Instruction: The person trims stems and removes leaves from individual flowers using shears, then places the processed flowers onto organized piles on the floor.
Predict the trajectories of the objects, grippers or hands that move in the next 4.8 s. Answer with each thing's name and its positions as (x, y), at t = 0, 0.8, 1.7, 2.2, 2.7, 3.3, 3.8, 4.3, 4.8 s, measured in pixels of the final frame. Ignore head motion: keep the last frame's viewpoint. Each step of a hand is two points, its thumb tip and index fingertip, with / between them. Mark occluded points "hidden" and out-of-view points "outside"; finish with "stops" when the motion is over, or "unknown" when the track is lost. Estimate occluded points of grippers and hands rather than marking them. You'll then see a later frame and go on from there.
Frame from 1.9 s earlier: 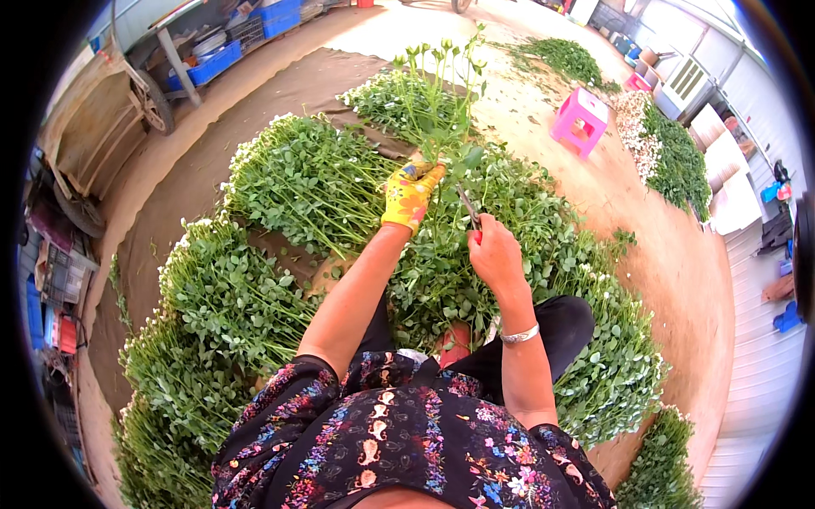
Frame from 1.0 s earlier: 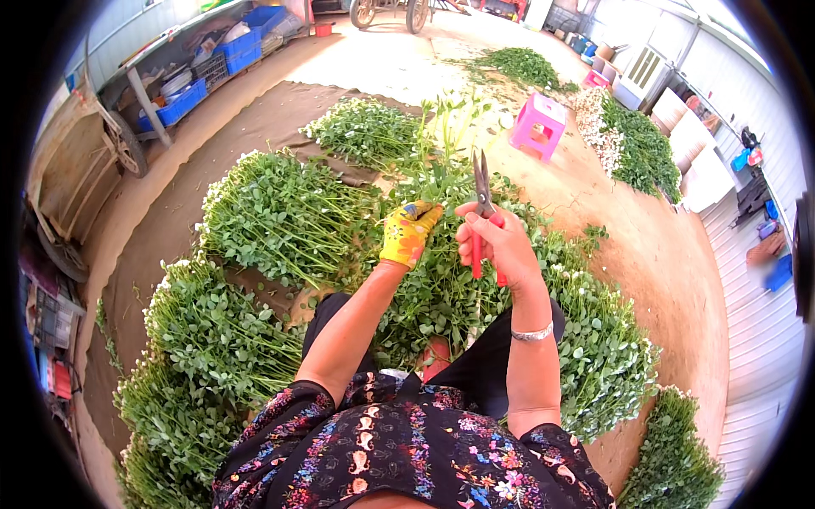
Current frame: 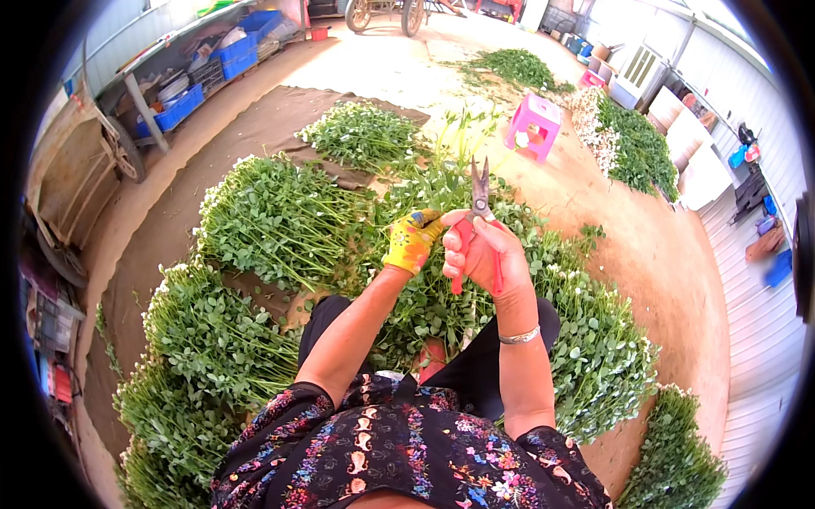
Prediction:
red-handled shears: (480, 219) (489, 211) (480, 223) (472, 228) (471, 228) (459, 231) (458, 227) (493, 250) (467, 258)
leafy white flower stem: (448, 193) (463, 209) (475, 204) (473, 205) (474, 204) (463, 203) (456, 209) (229, 203) (160, 396)
left hand: (440, 219)/(443, 219) (449, 232)/(449, 227) (455, 237)/(465, 226) (454, 229)/(452, 218) (446, 230)/(445, 221) (448, 230)/(458, 222) (455, 240)/(457, 230) (203, 189)/(208, 191) (133, 385)/(133, 381)
right hand: (484, 214)/(453, 217) (496, 189)/(468, 191) (486, 210)/(462, 210) (476, 217)/(448, 219) (471, 220)/(444, 222) (461, 222)/(437, 227) (471, 216)/(449, 220) (490, 240)/(471, 232) (457, 248)/(440, 244)

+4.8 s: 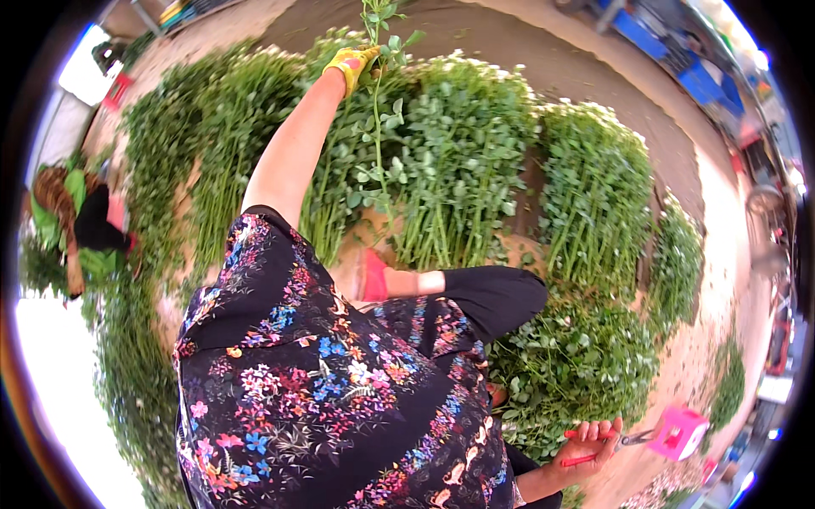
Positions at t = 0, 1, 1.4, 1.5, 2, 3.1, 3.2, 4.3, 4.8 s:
red-handled shears: (609, 445) (616, 394) (582, 476) outside outside outside outside outside (479, 508)
leafy white flower stem: (378, 87) (464, 126) hidden hidden hidden hidden hidden hidden hidden
leafy white flower stem: hidden hidden hidden hidden hidden hidden hidden outside (632, 492)
left hand: (378, 49)/(382, 49) (479, 89)/(479, 90) (479, 127)/(477, 122) (470, 122)/(466, 122) (461, 104)/(452, 99) (589, 247)/(600, 234) (593, 267)/(605, 255) outside (625, 495)/(635, 493)
right hand: (619, 436)/(621, 417) (624, 386)/(622, 367) (600, 470)/(605, 453) (589, 508)/(597, 496) outside outside outside (506, 508)/outside (483, 502)/(484, 502)

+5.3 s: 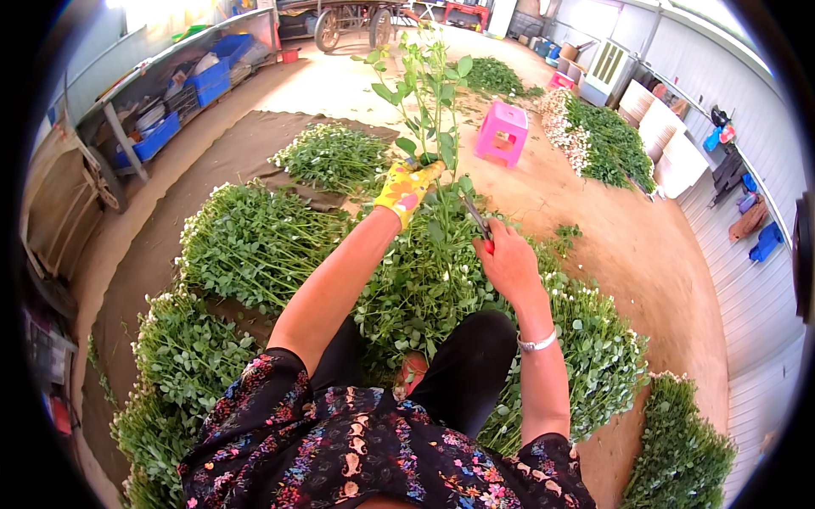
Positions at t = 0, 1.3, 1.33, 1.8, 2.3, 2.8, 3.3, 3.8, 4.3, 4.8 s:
red-handled shears: (483, 229) (468, 196) (468, 197) (469, 216) (471, 221) (484, 216) (478, 217) (483, 224) (464, 236) (466, 240)
leafy white flower stem: (433, 159) (400, 222) (400, 222) (398, 230) (398, 238) (398, 236) (405, 238) (413, 241) (414, 246) (416, 248)
left hand: (442, 163)/(440, 161) (402, 238)/(409, 231) (402, 239)/(409, 232) (400, 246)/(409, 244) (399, 255)/(409, 254) (402, 254)/(409, 252) (414, 255)/(419, 254) (419, 257)/(424, 256) (422, 261)/(426, 259) (425, 264)/(428, 261)
right hand: (482, 243)/(493, 231) (463, 208)/(476, 205) (463, 208)/(475, 205) (459, 222)/(457, 221) (461, 228)/(461, 233) (476, 226)/(480, 227) (467, 228)/(473, 233) (478, 231)/(491, 230) (459, 248)/(469, 256) (462, 252)/(474, 260)

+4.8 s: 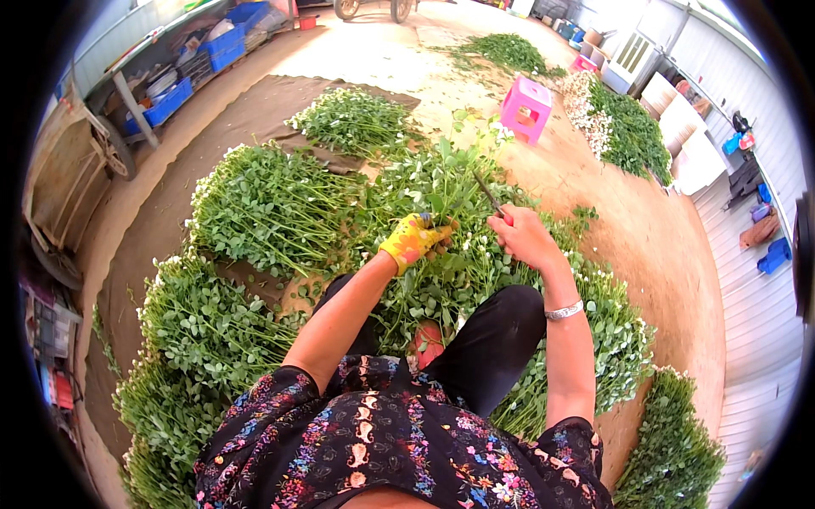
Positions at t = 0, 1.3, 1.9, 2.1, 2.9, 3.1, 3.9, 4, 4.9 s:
red-handled shears: (497, 207) (502, 222) (501, 213) (504, 202) (504, 230) (499, 218) (464, 193) stops
leafy white flower stem: (443, 213) (448, 224) (446, 228) (429, 219) (160, 382) (175, 431) (193, 442) (191, 441) hidden
left hand: (452, 229)/(454, 227) (451, 236)/(456, 231) (453, 241)/(457, 236) (426, 225)/(428, 216) (121, 361)/(128, 363) (135, 411)/(141, 411) (163, 421)/(158, 418) (162, 421)/(155, 420) (259, 431)/(261, 437)
right hand: (492, 219)/(502, 229) (503, 229)/(513, 232) (490, 219)/(496, 230) (497, 213)/(500, 221) (491, 229)/(487, 229) (483, 219)/(482, 222) (450, 199)/(453, 198) (450, 200)/(453, 199) (446, 196)/(441, 189)

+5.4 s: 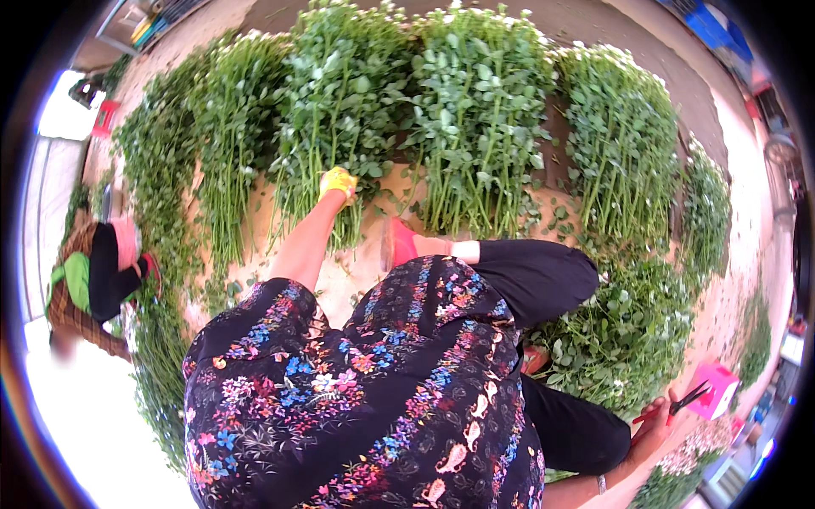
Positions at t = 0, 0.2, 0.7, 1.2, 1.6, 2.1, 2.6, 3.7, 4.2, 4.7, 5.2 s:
red-handled shears: (671, 408) (657, 441) (621, 457) (623, 450) (627, 448) (574, 469) (527, 481) (611, 447) (657, 462) (655, 463) (666, 465)
leafy white flower stem: (346, 121) (356, 119) (391, 92) (453, 113) (435, 115) hidden hidden hidden hidden hidden hidden
leafy white flower stem: hidden hidden hidden hidden hidden hidden hidden (656, 439) (688, 426) stops
left hand: (357, 191)/(356, 186) (355, 184)/(352, 184) (382, 163)/(380, 159) (431, 162)/(429, 164) (417, 160)/(414, 162) (339, 168)/(336, 162) (326, 149)/(320, 146) (640, 449)/(642, 443) (671, 436)/(672, 433) (668, 439)/(669, 435) (667, 443)/(666, 438)
right hand: (666, 404)/(670, 393) (656, 431)/(660, 421) (676, 423)/(676, 414) (690, 410)/(690, 401) (679, 416)/(680, 408) (608, 463)/(610, 455) (532, 469)/(535, 470) (615, 437)/(622, 442) (649, 460)/(658, 468) (648, 464)/(657, 469) (658, 468)/(667, 472)

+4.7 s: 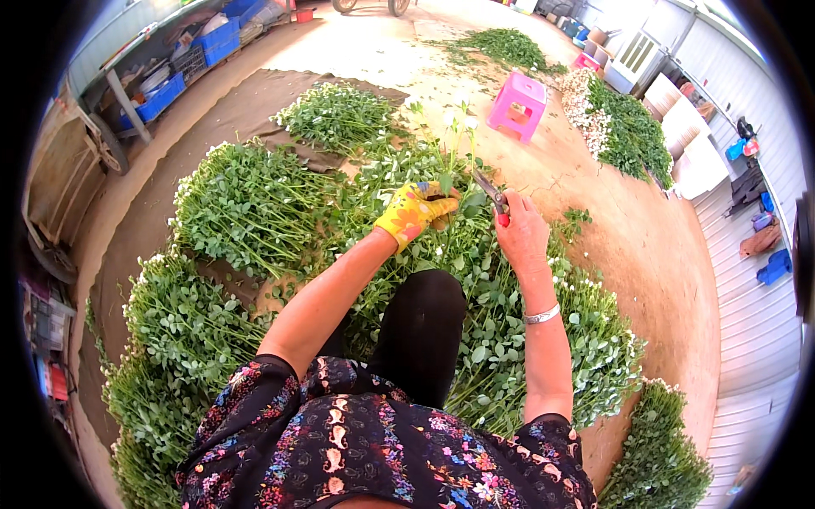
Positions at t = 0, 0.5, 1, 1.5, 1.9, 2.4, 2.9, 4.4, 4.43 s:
red-handled shears: (499, 204) (490, 195) (497, 188) (455, 219) (446, 204) (417, 165) (387, 185) (349, 210) (355, 204)
leafy white flower stem: (450, 181) (449, 182) (452, 178) (335, 142) (306, 129) (286, 130) (282, 139) (212, 229) (217, 224)
left hand: (456, 202)/(458, 198) (461, 201)/(460, 202) (465, 197)/(460, 193) (324, 118)/(324, 121) (289, 125)/(295, 122) (273, 129)/(284, 116) (279, 143)/(287, 131) (242, 228)/(244, 225) (243, 226)/(244, 226)
right hand: (501, 213)/(508, 199) (493, 205)/(501, 191) (505, 192)/(512, 187) (448, 225)/(443, 218) (436, 214)/(432, 210) (423, 174)/(424, 161) (390, 190)/(394, 184) (336, 215)/(335, 207) (343, 208)/(341, 200)

